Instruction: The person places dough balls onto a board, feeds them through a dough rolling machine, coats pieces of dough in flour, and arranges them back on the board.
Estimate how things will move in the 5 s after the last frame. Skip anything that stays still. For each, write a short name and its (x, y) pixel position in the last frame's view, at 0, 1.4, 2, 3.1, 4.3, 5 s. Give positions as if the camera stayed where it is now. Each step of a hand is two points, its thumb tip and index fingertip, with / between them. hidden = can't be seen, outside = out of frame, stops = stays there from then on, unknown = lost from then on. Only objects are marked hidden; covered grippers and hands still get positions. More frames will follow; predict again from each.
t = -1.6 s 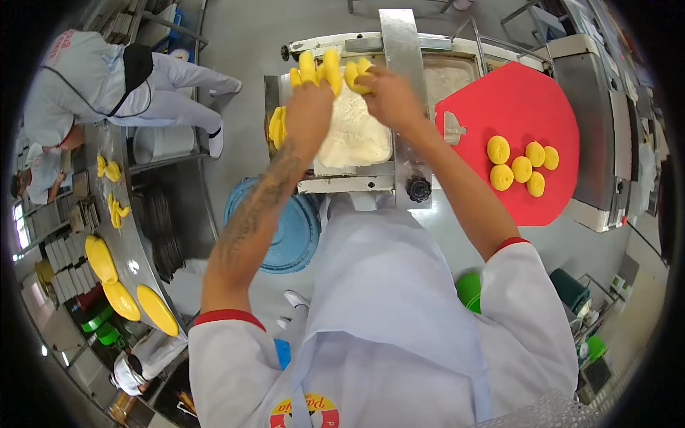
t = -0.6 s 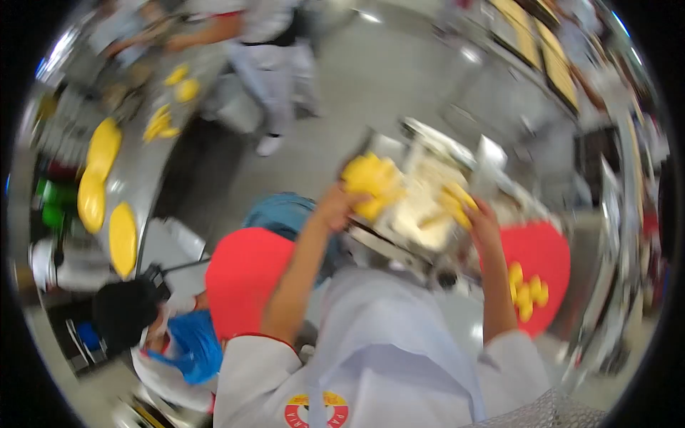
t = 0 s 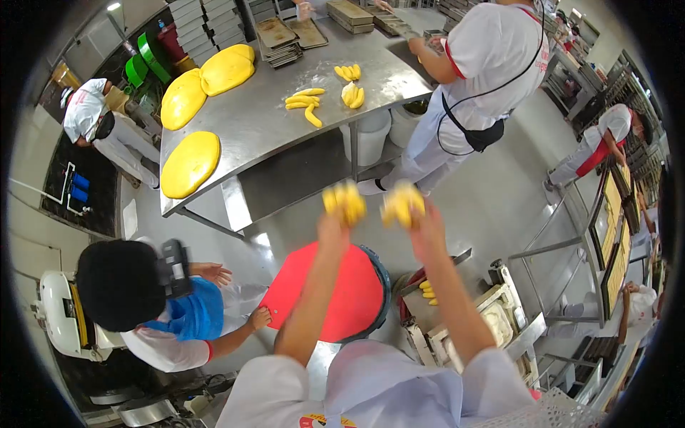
bunch of yellow dough rolls: (428, 291) (446, 282) (441, 282) (490, 355) (531, 319) (469, 344)
left hand: (341, 203)/(344, 196) (443, 290)/(452, 273) (442, 285)/(444, 272) (491, 359)/(494, 346) (516, 334)/(534, 315) (468, 352)/(476, 346)
right hand: (414, 208)/(416, 196) (443, 304)/(440, 304) (438, 288)/(438, 287) (489, 371)/(498, 356) (526, 362)/(536, 358) (464, 355)/(467, 349)

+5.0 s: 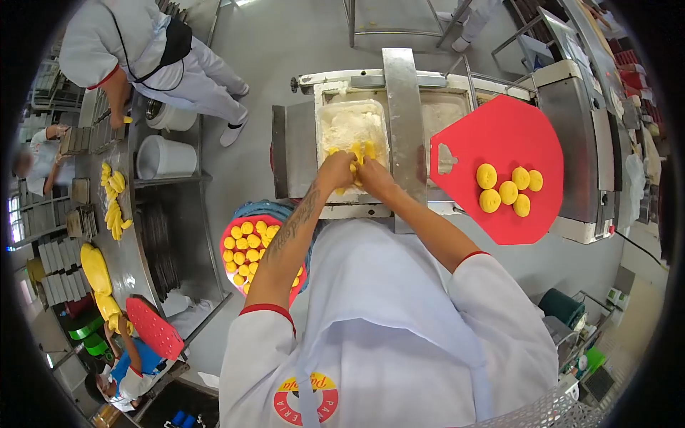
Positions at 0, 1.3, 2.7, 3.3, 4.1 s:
bunch of yellow dough rolls: (353, 160) (268, 191) hidden hidden hidden
yellow dough ball: (520, 178) (520, 178) (520, 178) (522, 181) (638, 179)
yellow dough ball: (534, 181) (534, 181) (534, 181) (649, 192) hidden
yellow dough ball: (521, 204) (521, 204) (521, 204) (521, 204) (593, 197)
left hand: (350, 173)/(353, 158) (268, 198)/(255, 183) (502, 182)/(500, 159) (528, 190)/(527, 170) (600, 177)/(598, 175)
right hand: (361, 174)/(358, 166) (371, 157)/(364, 146) (555, 200)/(563, 193) (649, 195)/(655, 197) (637, 186)/(644, 178)

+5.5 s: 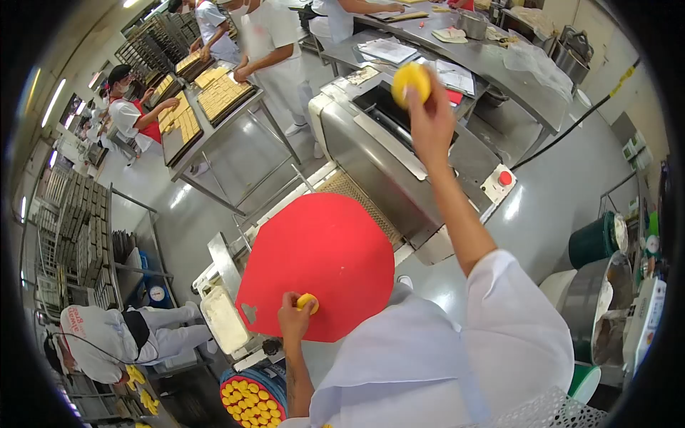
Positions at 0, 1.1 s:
yellow dough ball: (307, 304) (431, 73)
left hand: (310, 298)/(299, 295) (334, 222)/(333, 199)
right hand: (398, 98)/(409, 79) (419, 92)/(422, 73)

